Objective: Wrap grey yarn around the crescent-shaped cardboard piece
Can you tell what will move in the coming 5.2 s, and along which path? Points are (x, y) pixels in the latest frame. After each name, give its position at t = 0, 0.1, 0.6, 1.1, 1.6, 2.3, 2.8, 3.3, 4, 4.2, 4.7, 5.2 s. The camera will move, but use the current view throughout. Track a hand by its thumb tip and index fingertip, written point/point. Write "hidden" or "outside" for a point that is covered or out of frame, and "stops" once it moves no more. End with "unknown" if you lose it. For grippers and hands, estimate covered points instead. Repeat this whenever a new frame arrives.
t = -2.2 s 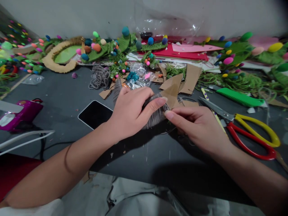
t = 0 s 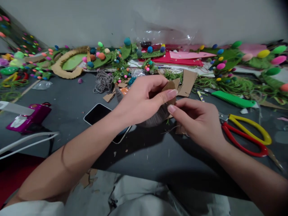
yarn-wrapped cardboard crescent: (152, 115) (154, 117) (164, 110) (164, 110) (163, 106) (159, 109) (152, 107) (153, 102) (151, 91) (151, 93) (156, 111) (159, 130)
grey yarn strand: (170, 119) (172, 119) (174, 116) (173, 117) (172, 117) (171, 112) (169, 108) (169, 105) (168, 104) (170, 103) (171, 107) (179, 117)
left hand: (179, 92)/(169, 99) (183, 89)/(175, 96) (191, 73)/(183, 84) (181, 70)/(179, 82) (187, 77)/(180, 88) (163, 98)/(163, 97) (158, 99)/(165, 93) (164, 112)/(165, 85) (159, 102)/(156, 80) (158, 104)/(157, 80) (160, 122)/(165, 100) (159, 146)/(178, 123)
right hand: (168, 108)/(171, 114) (172, 104)/(174, 113) (173, 100)/(174, 109) (172, 100)/(171, 109) (170, 101)/(171, 111) (171, 100)/(180, 110) (167, 105)/(178, 116) (168, 104)/(171, 110) (169, 106)/(168, 109) (171, 107)/(171, 111) (176, 111)/(172, 112) (181, 115)/(182, 117)

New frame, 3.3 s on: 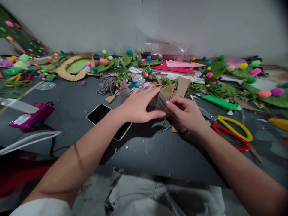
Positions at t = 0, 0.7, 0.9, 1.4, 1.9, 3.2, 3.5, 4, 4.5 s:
yarn-wrapped cardboard crescent: (152, 103) (150, 94) (150, 95) (154, 111) (157, 127) (157, 123) (159, 121) (153, 96) (158, 118)
grey yarn strand: (166, 105) (165, 105) (167, 104) (167, 107) (175, 115) (171, 112) (177, 107) (169, 107) (174, 111)
left hand: (162, 111)/(162, 88) (157, 103)/(155, 84) (156, 105)/(156, 84) (158, 120)/(162, 102) (157, 140)/(173, 121) (159, 133)/(168, 116) (160, 135)/(173, 114) (164, 111)/(164, 87) (163, 131)/(171, 110)
right hand: (165, 104)/(167, 110) (165, 106)/(165, 109) (168, 108)/(168, 111) (172, 110)/(169, 112) (176, 113)/(177, 115) (174, 111)/(172, 112) (177, 107)/(178, 109) (170, 111)/(168, 116) (178, 113)/(176, 113)

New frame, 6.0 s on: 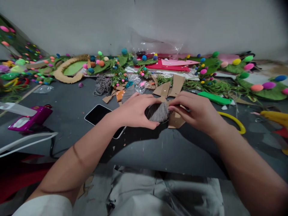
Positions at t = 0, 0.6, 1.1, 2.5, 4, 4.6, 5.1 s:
yarn-wrapped cardboard crescent: (154, 112) (155, 129) (150, 96) (153, 117) (153, 120) (146, 107) (150, 83)
grey yarn strand: (169, 108) (174, 117) (164, 104) (166, 113) (165, 116) (166, 105) hidden
left hand: (158, 124)/(163, 104) (153, 145)/(175, 122) (160, 109)/(157, 87) (159, 129)/(164, 112) (164, 127)/(159, 121) (158, 106)/(161, 108) (166, 128)/(166, 131)
right hand: (171, 109)/(170, 108) (170, 114)/(177, 117) (166, 107)/(164, 111) (167, 115)/(169, 114) (164, 120)/(170, 117) (165, 105)/(168, 108) (179, 94)/(183, 100)

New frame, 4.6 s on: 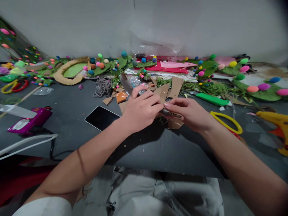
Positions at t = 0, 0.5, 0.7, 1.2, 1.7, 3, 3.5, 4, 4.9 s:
yarn-wrapped cardboard crescent: (146, 108) (150, 86) (153, 93) (151, 109) (151, 109) (151, 107) stops
grey yarn strand: (165, 106) hidden hidden hidden (164, 107) (177, 108) stops
yellow hot glue gun: (278, 120) (278, 120) (278, 120) (278, 120) (278, 120) (278, 120) (231, 117) (204, 116) (198, 117)
left hand: (157, 107)/(161, 109) (166, 129)/(166, 131) (163, 109)/(166, 101) (164, 122)/(158, 101) (163, 115)/(158, 103) (164, 114)/(156, 102) (162, 114)/(155, 101) stops
right hand: (165, 107)/(168, 109) (178, 96)/(182, 101) (174, 106)/(176, 109) (162, 114)/(166, 114) (162, 109)/(167, 107) unknown

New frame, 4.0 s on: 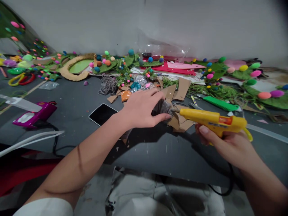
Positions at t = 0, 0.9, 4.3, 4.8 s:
yarn-wrapped cardboard crescent: (158, 107) (157, 107) (146, 98) (147, 98)
grey yarn strand: (185, 110) (185, 110) (185, 110) (172, 101)
yellow hot glue gun: (216, 121) (210, 122) outside outside
left hand: (169, 115)/(162, 102) (168, 115)/(161, 102) (157, 107)/(151, 94) (158, 108)/(153, 93)
right hand: (199, 129)/(201, 136) (194, 129)/(201, 142) unknown

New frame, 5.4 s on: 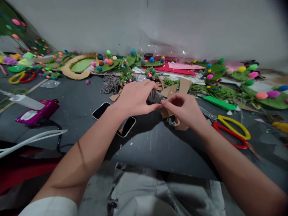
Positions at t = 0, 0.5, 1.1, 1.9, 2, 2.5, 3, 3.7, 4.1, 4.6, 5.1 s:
yarn-wrapped cardboard crescent: (151, 97) (152, 97) (152, 97) (151, 96) (151, 96) (151, 97) (150, 96) (146, 104) stops
grey yarn strand: (164, 103) (164, 103) (167, 102) (170, 100) (168, 103) (167, 103) (171, 123) stops
left hand: (160, 105)/(154, 92) (161, 106)/(154, 92) (161, 106)/(154, 91) (162, 104)/(155, 90) (163, 104)/(155, 90) (159, 104)/(157, 91) (159, 102)/(156, 90) (160, 100)/(157, 93) (164, 101)/(155, 96) stops
right hand: (162, 103)/(167, 106) (163, 103)/(167, 107) (169, 104)/(168, 105) (169, 100)/(169, 107) (166, 103)/(168, 110) (164, 103)/(167, 109) (160, 111)/(164, 107) (163, 104)/(163, 101) (162, 106)/(164, 103) stops

